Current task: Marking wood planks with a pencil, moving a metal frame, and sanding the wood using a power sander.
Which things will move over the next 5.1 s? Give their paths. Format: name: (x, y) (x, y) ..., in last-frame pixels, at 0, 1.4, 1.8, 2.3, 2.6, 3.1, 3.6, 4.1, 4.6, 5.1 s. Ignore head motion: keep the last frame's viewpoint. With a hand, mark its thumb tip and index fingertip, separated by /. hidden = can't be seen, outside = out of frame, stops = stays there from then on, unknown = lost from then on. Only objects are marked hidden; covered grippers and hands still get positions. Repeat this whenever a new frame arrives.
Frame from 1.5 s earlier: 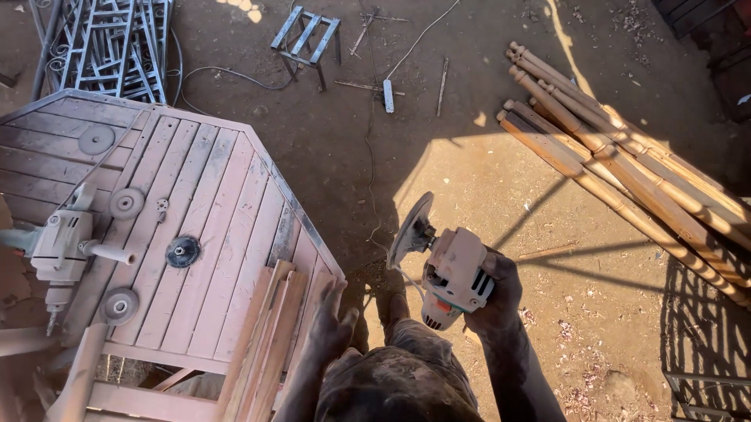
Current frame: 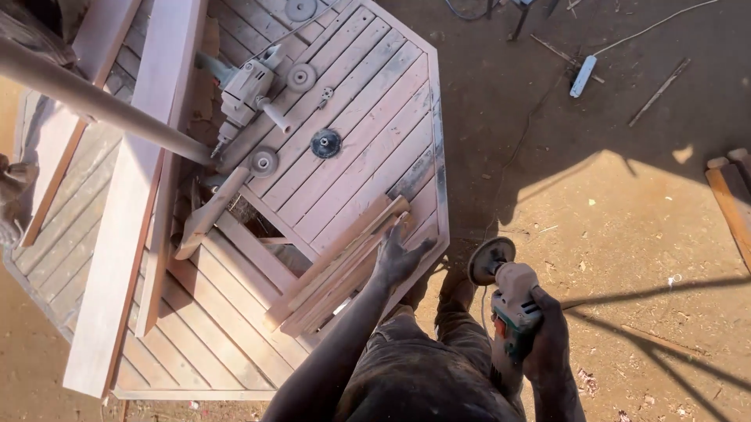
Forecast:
handheld power sander: (512, 302) (492, 290) (482, 275) (480, 250) (485, 274) (501, 278) (494, 278) (485, 238) (484, 242) (474, 248)
bunch of short wooden planks: (337, 265) (283, 247) (269, 242) stops
short reddish wooden plank: (354, 275) (301, 243) (287, 246) stops
left hand: (432, 240)/(404, 222) (286, 272)/(263, 254) (334, 261)/(305, 246) (458, 259)/(454, 255) (437, 211)/(465, 208) (473, 213)/(491, 217) (459, 212)/(479, 210) (515, 321)/(497, 301) (512, 314)/(484, 297) (410, 326)/(375, 304)
right hand: (537, 289)/(517, 288) (506, 269)/(487, 271) (494, 245)/(476, 247) (489, 218)/(475, 232) (503, 257)/(495, 271) (514, 250)/(496, 262) (508, 250)/(486, 262) (472, 238)/(496, 222) (468, 242)/(502, 230) (453, 248)/(485, 238)

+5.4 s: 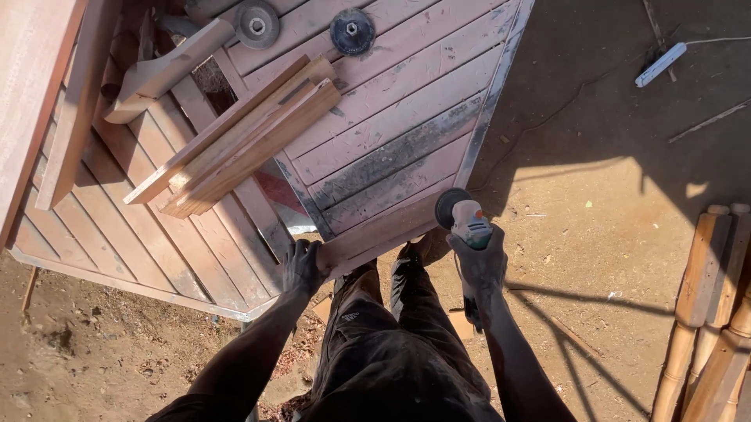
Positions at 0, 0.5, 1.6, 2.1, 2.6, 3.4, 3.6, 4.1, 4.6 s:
handheld power sander: (472, 232) (465, 209) (469, 195) (468, 198) (464, 204) (518, 189) (466, 199) (481, 193) (549, 203)
short flat wooden plank: (387, 230) (423, 199) (428, 192) stops
left hand: (331, 274)/(320, 244) (374, 235)/(367, 209) (387, 228)/(365, 207) stops
right hand: (450, 232)/(487, 223) (445, 218)/(478, 200) (459, 205)/(486, 185) (462, 207)/(487, 188) (458, 214)/(483, 193) (497, 197)/(528, 185) (457, 211)/(482, 190) (467, 206)/(496, 185) (527, 209)/(560, 203)

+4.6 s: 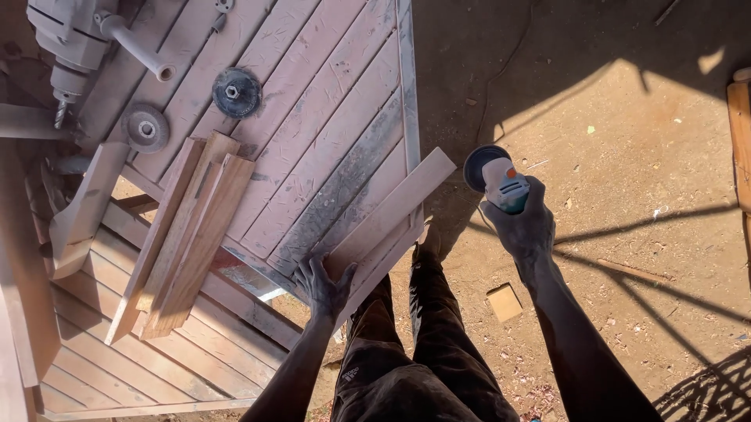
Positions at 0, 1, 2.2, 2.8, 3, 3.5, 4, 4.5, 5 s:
handheld power sander: (506, 190) (490, 239) (383, 237) (404, 214) (391, 218) (412, 209) (423, 195) (440, 179) (448, 197)
short flat wooden plank: (387, 216) (354, 216) (371, 222) (372, 217) stops
left hand: (359, 268)/(328, 258) (299, 230)/(312, 248) (319, 271)/(291, 284) (321, 270)/(294, 286) (321, 269)/(298, 281) (324, 273)/(301, 283) stops
right hand: (483, 207)/(520, 183) (464, 252)/(495, 234) (380, 256)/(400, 220) (399, 233)/(420, 199) (396, 236)/(412, 199) (412, 223)/(433, 188) (421, 210)/(444, 175) (434, 199)/(462, 165) (437, 217)/(466, 185)

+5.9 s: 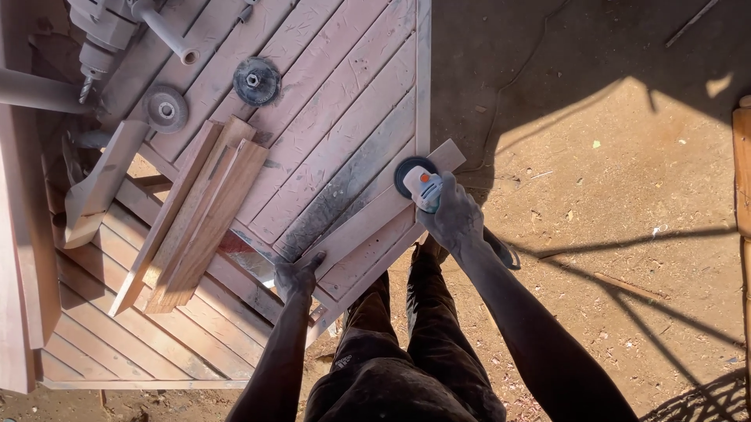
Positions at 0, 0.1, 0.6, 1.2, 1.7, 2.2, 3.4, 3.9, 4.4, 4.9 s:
handheld power sander: (425, 191) (460, 165) (373, 226) (394, 214) (460, 185) (466, 228) (394, 165) (408, 153) (402, 174) (394, 186)
short flat wooden plank: (380, 210) (377, 211) (379, 208) (380, 206) (376, 210) (366, 210) (345, 216) stops
left hand: (325, 256)/(307, 271) (325, 257)/(307, 272) (315, 260)/(297, 270) (316, 260)/(297, 267) (324, 263)/(294, 259) (309, 279)/(300, 280) (317, 253)/(289, 271) (317, 249)/(282, 272) (319, 252)/(299, 267) (315, 252)/(288, 270)
right hand: (425, 207)/(448, 176) (446, 187)/(476, 161) (378, 244)/(391, 209) (392, 232)/(414, 202) (442, 205)/(478, 182) (438, 241)/(483, 220) (384, 187)/(412, 157) (396, 173)/(425, 145) (396, 192)/(421, 162) (391, 204)/(412, 173)

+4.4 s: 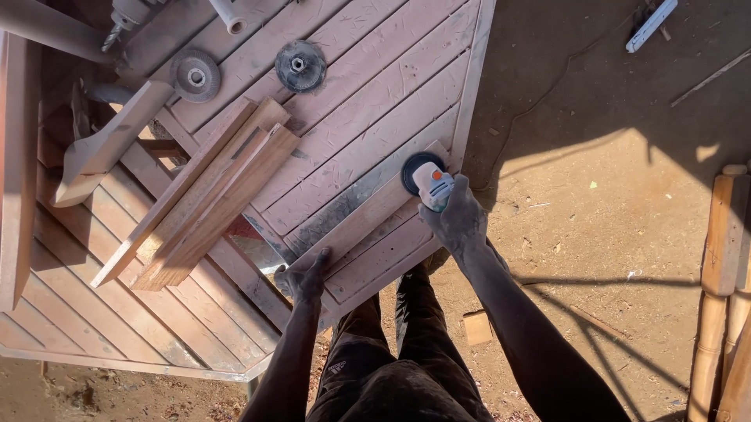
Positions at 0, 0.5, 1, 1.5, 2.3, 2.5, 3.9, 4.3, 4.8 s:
handheld power sander: (433, 189) (422, 200) (425, 199) (451, 169) (535, 216) (545, 258) (400, 232) (392, 231) (374, 236)
left hand: (332, 254)/(306, 266) (328, 253)/(295, 267) (331, 251)/(287, 268) (332, 252)/(300, 264) (385, 221)/(344, 193) (405, 201)/(387, 166) (307, 254)/(289, 267) stops
right hand: (424, 205)/(453, 180) (416, 217)/(443, 190) (416, 217)/(446, 190) (433, 190)/(467, 166) (509, 218)/(553, 212) (518, 252)/(556, 249) (389, 251)/(418, 222) (385, 249)/(413, 220) (374, 253)/(396, 222)

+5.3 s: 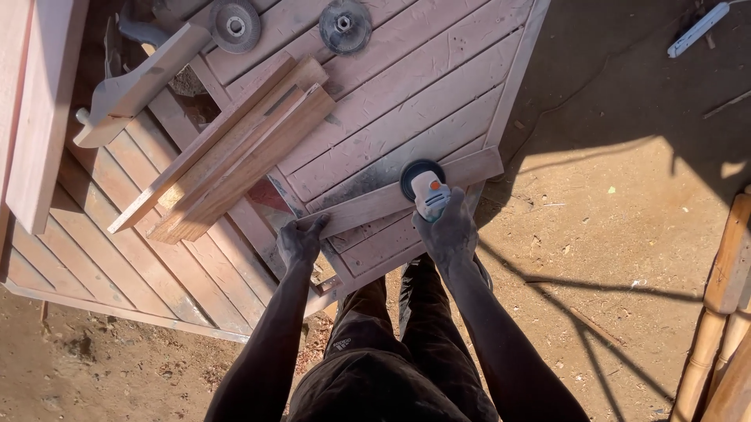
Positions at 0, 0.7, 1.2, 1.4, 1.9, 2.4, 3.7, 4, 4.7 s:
handheld power sander: (431, 197) (488, 184) (489, 177) (497, 179) (487, 193) (493, 188) (546, 259) (527, 253) (516, 261)
short flat wooden plank: (401, 196) (397, 196) (397, 195) (400, 193) (399, 194) (398, 196) (424, 48) (440, 30) (440, 30)
short reddish wooden plank: (248, 164) (248, 164) (248, 164) (248, 164) (248, 164) (248, 164) (248, 164) (245, 170) (280, 191)
left hand: (332, 218)/(310, 231) (331, 217)/(311, 231) (330, 217)/(312, 230) (329, 217)/(311, 230) (328, 217)/(310, 230) (331, 216)/(310, 229) (341, 113)/(335, 124) (309, 132)/(273, 121) (306, 197)/(294, 162)
right hand: (421, 214)/(454, 191) (472, 200)/(508, 184) (473, 195)/(509, 179) (473, 195)/(512, 185) (464, 208)/(502, 197) (474, 203)/(512, 192) (517, 260)/(531, 273) (499, 257)/(514, 276) (490, 265)/(522, 260)

